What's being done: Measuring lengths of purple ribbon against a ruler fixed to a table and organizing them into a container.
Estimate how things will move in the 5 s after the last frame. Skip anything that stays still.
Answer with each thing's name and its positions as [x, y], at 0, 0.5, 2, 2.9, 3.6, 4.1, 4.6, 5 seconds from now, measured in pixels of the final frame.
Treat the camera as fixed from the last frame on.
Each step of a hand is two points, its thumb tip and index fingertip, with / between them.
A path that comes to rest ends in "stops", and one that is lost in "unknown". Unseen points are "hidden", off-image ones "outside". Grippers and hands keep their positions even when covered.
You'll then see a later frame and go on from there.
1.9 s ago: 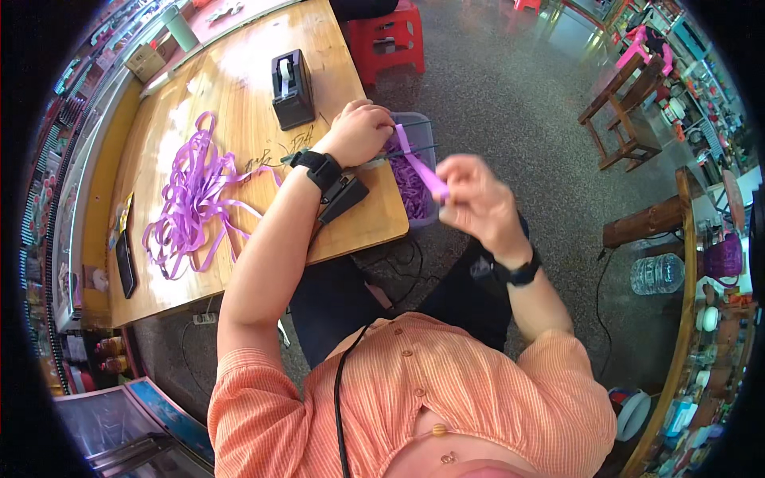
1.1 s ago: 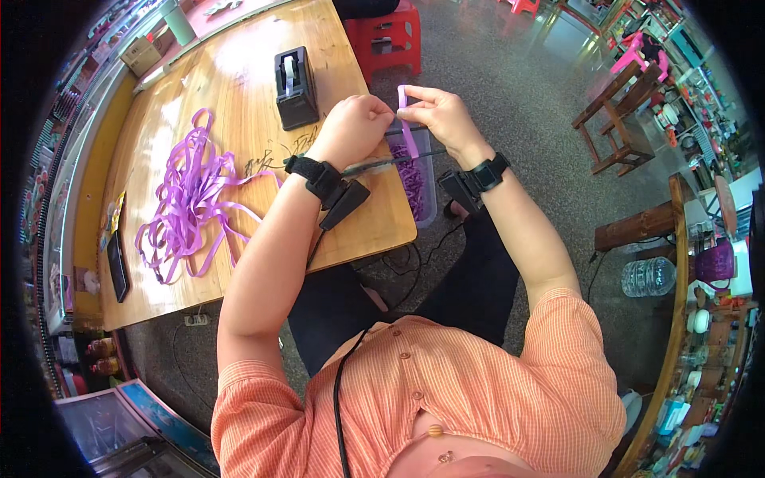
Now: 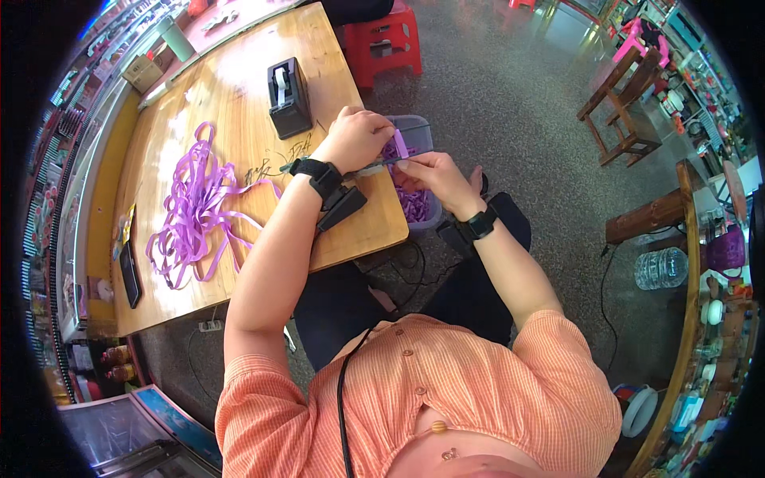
small piece of clear tape: hidden hidden [288, 86] [308, 131] [402, 134] [400, 137] [400, 137] hidden
left hand: [389, 132]/[388, 130] [390, 132]/[386, 130] [415, 164]/[413, 181] [411, 156]/[415, 182] [411, 168]/[416, 176] [405, 167]/[410, 173] [405, 164]/[408, 165] [405, 165]/[407, 165]
right hand: [401, 165]/[394, 168] [403, 167]/[397, 173] [288, 88]/[299, 93] [311, 129]/[320, 135] [410, 138]/[416, 137] [409, 139]/[415, 135] [406, 142]/[428, 130] [415, 139]/[432, 121]

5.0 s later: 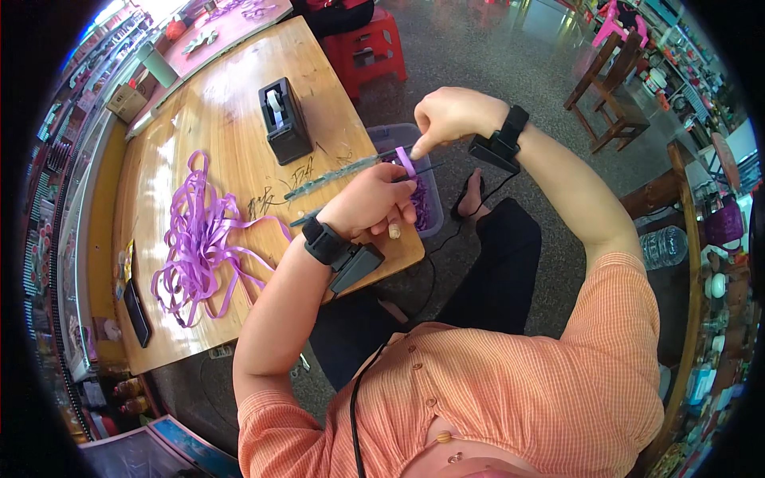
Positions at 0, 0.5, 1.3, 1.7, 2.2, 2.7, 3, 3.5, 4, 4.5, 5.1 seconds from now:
left hand: [412, 182]/[413, 181] [415, 186]/[415, 181] [413, 184]/[411, 182] [412, 183]/[411, 181] [412, 185]/[414, 183] [391, 161]/[384, 166] [396, 163]/[385, 176] [391, 156]/[380, 170] [413, 133]/[403, 153] [410, 185]/[405, 193] [410, 187]/[407, 188]
right hand: [419, 154]/[434, 134] [402, 160]/[399, 164] [419, 153]/[397, 160] [405, 162]/[386, 170] [410, 162]/[388, 170] [410, 152]/[394, 165] [412, 147]/[399, 161] [405, 171]/[406, 177] [410, 168]/[405, 180] [411, 157]/[396, 167] [415, 147]/[400, 156]

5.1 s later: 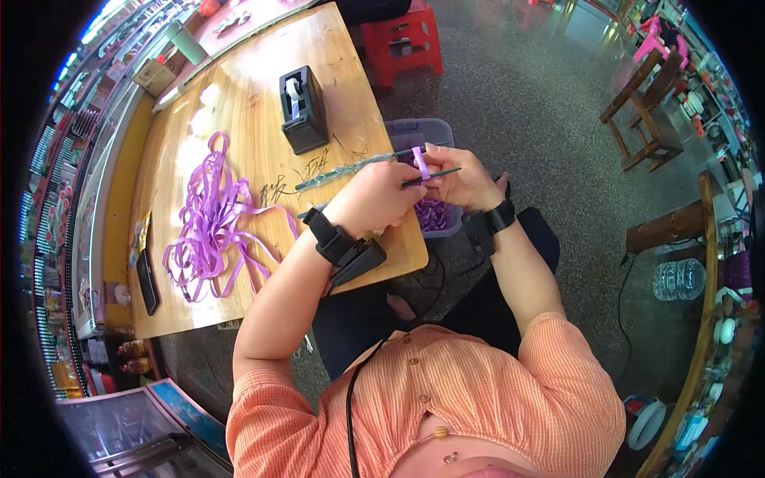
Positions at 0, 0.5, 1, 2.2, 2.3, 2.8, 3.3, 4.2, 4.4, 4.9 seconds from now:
purple ribbon strip: [421, 164] [468, 161] [470, 179] [451, 249] hidden hidden hidden hidden hidden hidden
tangled pile of purple ribbons: [212, 222] [212, 222] [212, 222] [212, 222] [212, 222] [214, 232] [222, 216] [235, 197] [232, 195] [240, 191]
left hand: [420, 192]/[418, 192] [324, 188]/[331, 176] [341, 245]/[348, 228] [311, 271]/[307, 260] [288, 263]/[283, 255] [192, 157]/[200, 151] [217, 165]/[216, 161] [249, 210]/[244, 183] [203, 190]/[203, 181] [236, 169]/[230, 151]
right hand: [431, 149]/[415, 158] [470, 150]/[460, 153] [481, 166]/[470, 154] [458, 240]/[456, 236] [452, 215]/[451, 203] [479, 200]/[479, 181] [444, 244]/[433, 227] [395, 213]/[388, 206] [388, 217]/[381, 206] [387, 217]/[383, 205]

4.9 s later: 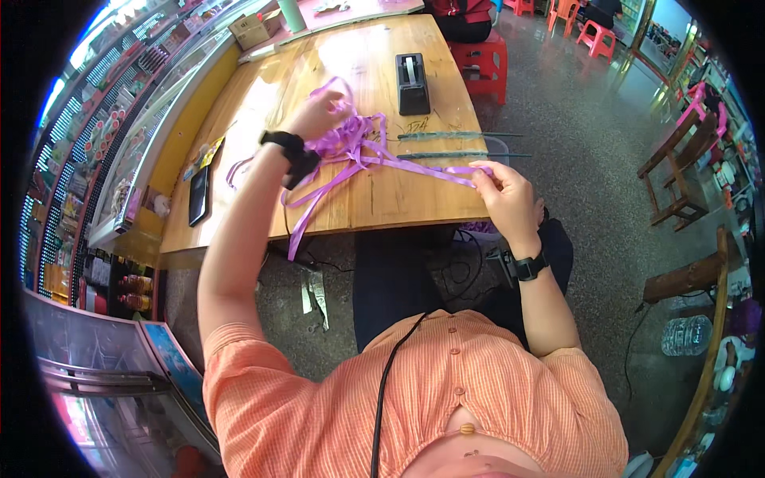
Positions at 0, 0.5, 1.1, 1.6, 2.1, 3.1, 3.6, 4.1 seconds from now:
purple ribbon strip: [428, 171] [445, 168] [483, 171] [493, 188] [574, 185] [540, 170] [514, 146] [493, 154]
tangled pile of purple ribbons: [335, 134] [314, 110] [303, 138] stops
left hand: [343, 111]/[340, 96] [297, 70]/[292, 71] [371, 146]/[370, 140] [352, 133]/[356, 119] [560, 157]/[566, 145] [529, 175]/[527, 171] [497, 131]/[498, 129] [490, 142]/[497, 134]
right hand: [477, 173]/[474, 164] [506, 174]/[495, 171] [570, 178]/[559, 168] [552, 182]/[546, 177] [591, 153]/[578, 140] [544, 156]/[538, 146] [510, 147]/[503, 137] [486, 188]/[480, 186]

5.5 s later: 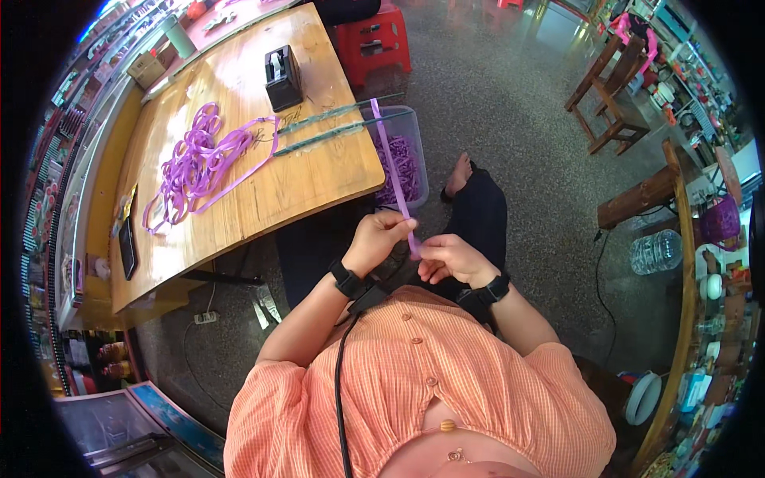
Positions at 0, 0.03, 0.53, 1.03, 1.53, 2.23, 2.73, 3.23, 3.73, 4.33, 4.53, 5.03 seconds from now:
purple ribbon strip: [393, 177] [394, 176] [395, 180] [394, 179] [397, 179] [398, 180] [408, 179] [405, 163] [367, 72] [383, 121] [383, 122] [383, 133]
left hand: [412, 224]/[413, 225] [411, 224]/[412, 227] [413, 229]/[417, 238] [413, 233]/[418, 240] [421, 249]/[420, 253] [429, 249]/[427, 260] [443, 267]/[440, 264] [439, 254]/[449, 247] [348, 48]/[347, 41] [376, 103]/[370, 104] stops
right hand: [420, 246]/[417, 256] [422, 242]/[418, 253] [401, 179]/[395, 179] [396, 171]/[390, 182] [391, 168]/[391, 173] [383, 129]/[383, 133] [392, 131]/[390, 138] [416, 185]/[404, 172] [361, 59]/[359, 55] [382, 130]/[382, 140] [392, 143]/[392, 149] [391, 165]/[389, 164]

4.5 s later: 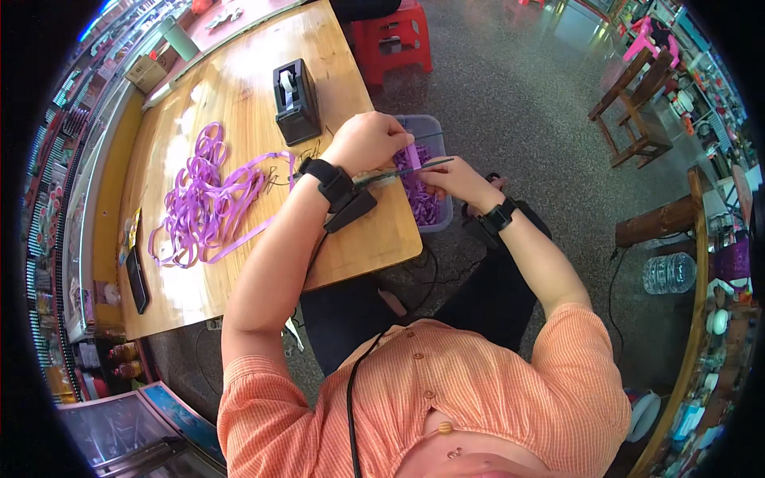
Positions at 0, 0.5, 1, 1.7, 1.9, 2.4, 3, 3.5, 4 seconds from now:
purple ribbon strip: [414, 158] [413, 169] [422, 194] [413, 128] [409, 131] [409, 136] [413, 153] stops
left hand: [409, 139]/[398, 142] [410, 140]/[397, 140] [408, 136]/[396, 136] [396, 117]/[392, 124] [383, 106]/[384, 110] [399, 119]/[396, 122] [404, 137]/[400, 135] [407, 137]/[400, 135] [414, 164]/[405, 184]
right hand: [422, 179]/[421, 184] [419, 203]/[417, 200] [438, 261]/[437, 250] [414, 119]/[412, 91] [402, 112]/[400, 94] [401, 115]/[402, 100] [421, 159]/[405, 141] [419, 176]/[411, 180] [423, 174]/[415, 179]

